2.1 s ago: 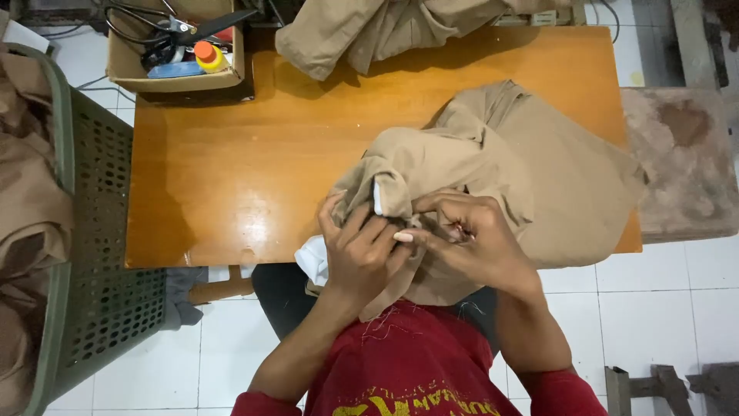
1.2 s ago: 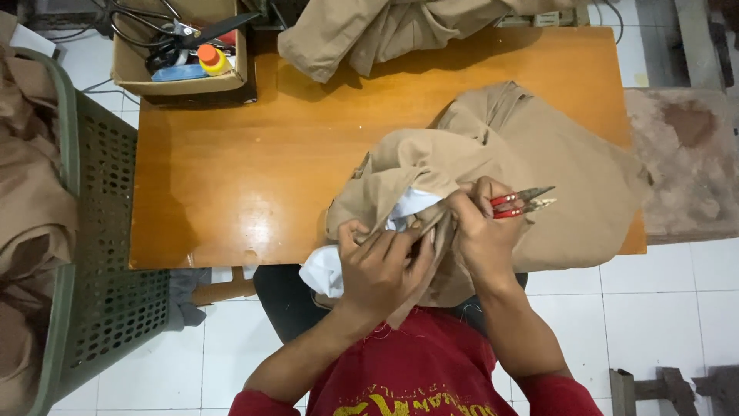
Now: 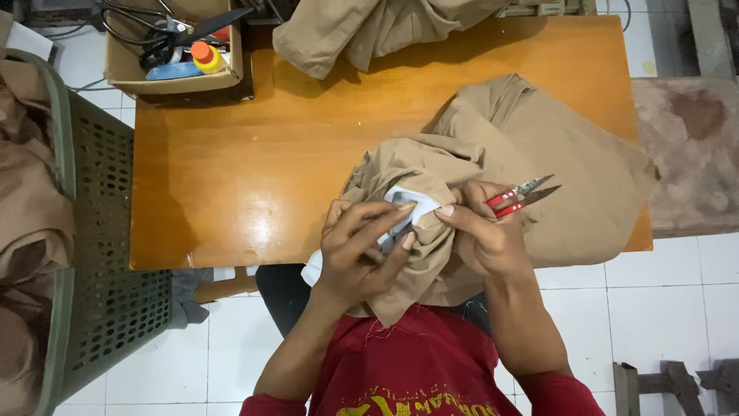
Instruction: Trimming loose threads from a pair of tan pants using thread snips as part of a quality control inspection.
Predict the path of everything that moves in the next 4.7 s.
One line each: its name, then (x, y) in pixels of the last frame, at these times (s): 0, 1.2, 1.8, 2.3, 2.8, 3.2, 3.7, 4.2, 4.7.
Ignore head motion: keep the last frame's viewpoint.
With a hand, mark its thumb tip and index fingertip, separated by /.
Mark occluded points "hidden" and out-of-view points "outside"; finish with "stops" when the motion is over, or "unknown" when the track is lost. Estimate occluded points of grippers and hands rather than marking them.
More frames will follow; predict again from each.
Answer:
tan pants: (491, 173) (490, 174) (490, 176) (488, 177) (486, 176) (483, 173) (478, 169) stops
red thread snips: (518, 198) (505, 209) (502, 217) (501, 220) (515, 239) (506, 229) (470, 239) (475, 228) (480, 222)
left hand: (410, 235)/(406, 212) (428, 227)/(414, 236) (422, 236)/(402, 244) (416, 215)/(412, 209) (404, 235)/(420, 232) (409, 236)/(413, 230) (401, 227)/(400, 227) (402, 232)/(395, 234) (397, 235)/(400, 237)
right hand: (439, 213)/(489, 223) (457, 183)/(480, 217) (451, 197)/(473, 232) (453, 213)/(476, 237) (445, 205)/(481, 243) (439, 197)/(489, 239) (423, 216)/(420, 197) (430, 217)/(427, 216) (430, 225)/(419, 230)

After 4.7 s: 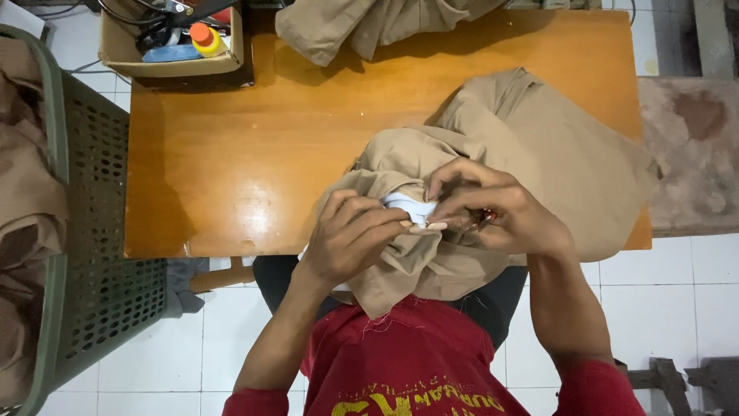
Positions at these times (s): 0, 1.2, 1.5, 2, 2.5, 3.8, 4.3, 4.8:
tan pants: (487, 159) (483, 167) (485, 163) (483, 164) (479, 161) (481, 175) stops
red thread snips: (486, 216) (467, 234) (476, 211) (477, 201) (482, 205) (444, 226) (440, 227) (438, 228)
left hand: (401, 228)/(404, 230) (406, 240)/(411, 228) (423, 235)/(409, 215) (423, 215)/(412, 208) (424, 220)/(409, 209) (418, 241)/(419, 231) (417, 243)/(421, 235) (418, 244)/(424, 236)
right hand: (435, 219)/(424, 222) (434, 215)/(424, 219) (421, 208)/(418, 210) (420, 202)/(418, 206) (428, 205)/(418, 193) (450, 232)/(429, 217) (446, 231)/(424, 218) (443, 232)/(423, 223)

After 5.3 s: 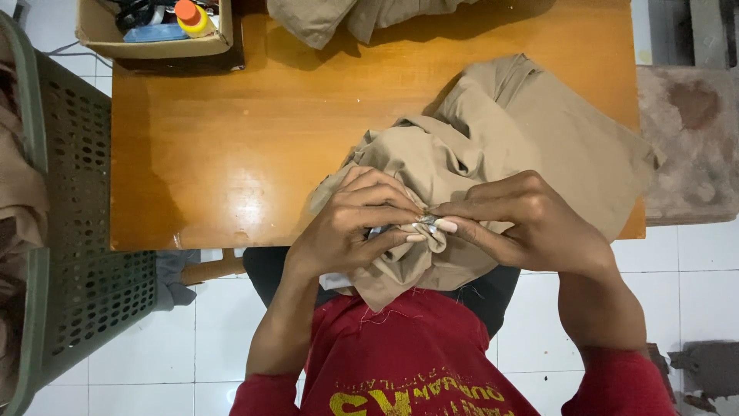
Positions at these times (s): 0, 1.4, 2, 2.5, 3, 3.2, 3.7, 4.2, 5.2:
red thread snips: (440, 218) (443, 218) (443, 218) (440, 220) (441, 220) (441, 218) (487, 206) (474, 224) (457, 231)
left hand: (420, 234)/(424, 226) (419, 241)/(425, 227) (419, 241)/(425, 227) (420, 241)/(425, 225) (421, 242)/(428, 226) (421, 244)/(427, 224) (428, 234)/(426, 223) (340, 223)/(344, 223) (413, 254)/(381, 220)
right hand: (445, 221)/(422, 215) (449, 234)/(435, 211) (449, 233)/(436, 211) (445, 235)/(431, 214) (447, 236)/(433, 216) (445, 234)/(431, 209) (456, 200)/(440, 186) (450, 223)/(439, 207) (420, 231)/(421, 221)

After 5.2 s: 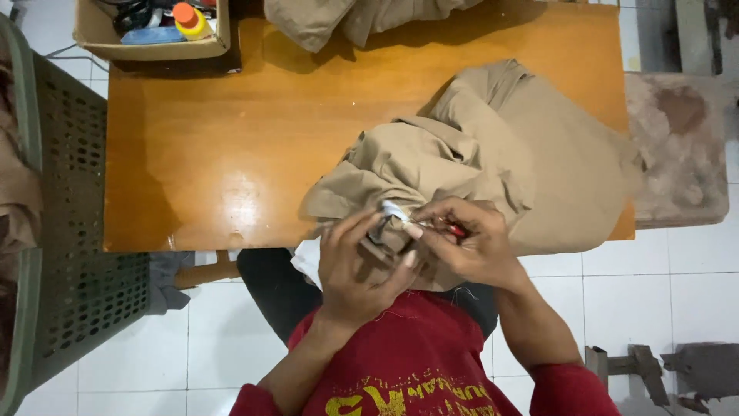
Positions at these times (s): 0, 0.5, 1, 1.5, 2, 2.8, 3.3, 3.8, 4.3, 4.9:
red thread snips: (451, 229) (451, 229) (457, 229) (453, 238) (452, 239) (453, 231) (459, 218) (451, 230) (450, 221) (461, 241)
left hand: (408, 252)/(376, 218) (387, 217)/(387, 209) (387, 226)/(400, 221) (390, 229)/(405, 229) (389, 230)/(407, 230) (385, 230)/(405, 230) (402, 228)/(407, 224) (380, 199)/(383, 181) (359, 210)/(363, 200) (351, 212)/(338, 182)
right hand: (415, 230)/(416, 219) (423, 251)/(413, 206) (465, 238)/(442, 214) (462, 245)/(440, 225) (460, 246)/(441, 224) (462, 236)/(446, 216) (423, 238)/(432, 204) (409, 238)/(421, 219) (412, 212)/(441, 195) (456, 212)/(436, 215)

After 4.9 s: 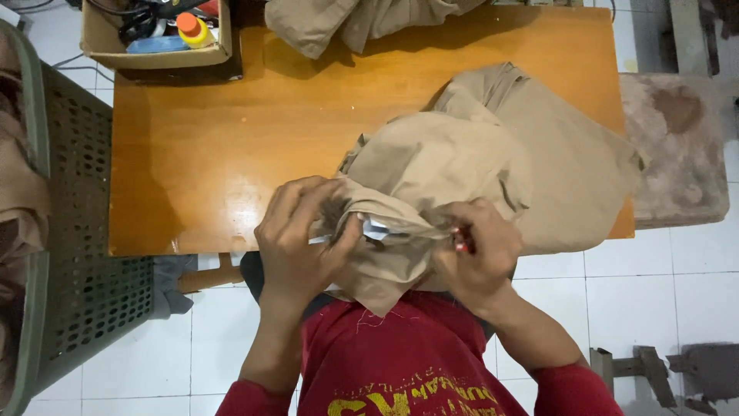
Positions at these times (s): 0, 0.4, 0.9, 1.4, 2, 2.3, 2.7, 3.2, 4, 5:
tan pants: (473, 179) (477, 177) (477, 176) (479, 173) (469, 176) (470, 177) (472, 175) (477, 177) (454, 157) (488, 176)
red thread snips: (460, 239) (431, 233) (410, 230) (400, 199) (412, 237) (475, 228) (479, 193) (537, 205) (632, 212) (446, 253)
left hand: (351, 211)/(338, 183) (353, 256)/(343, 255) (335, 237)/(330, 270) (340, 254)/(321, 287) (278, 240)/(293, 256) (284, 234)/(271, 203) (278, 248)/(295, 214) (321, 223)/(338, 218) (330, 101)/(279, 38) (345, 217)/(328, 163)
right hand: (454, 211)/(435, 214) (427, 200)/(421, 213) (402, 229)/(407, 217) (407, 183)/(403, 186) (406, 211)/(401, 222) (434, 219)/(461, 224) (440, 196)/(473, 205) (495, 184)/(516, 213) (600, 171)/(605, 218) (405, 228)/(417, 201)

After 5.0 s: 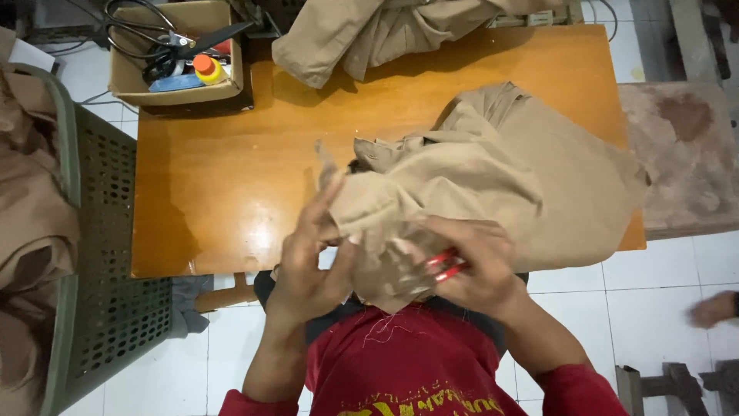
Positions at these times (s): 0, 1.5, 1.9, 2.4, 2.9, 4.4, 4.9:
red thread snips: (442, 266) (439, 278) (456, 262) (420, 295) (416, 293) (459, 284) (459, 279)
left hand: (346, 233)/(328, 184) (384, 260)/(361, 224) (381, 261)/(356, 222) (372, 268)/(364, 234) (376, 245)/(365, 224) (408, 259)/(372, 268) (416, 261)/(382, 261)
right hand: (403, 242)/(412, 216) (401, 244)/(390, 243) (417, 238)/(413, 241) (402, 281)/(392, 265) (405, 280)/(391, 265) (431, 255)/(430, 239) (436, 232)/(431, 236)

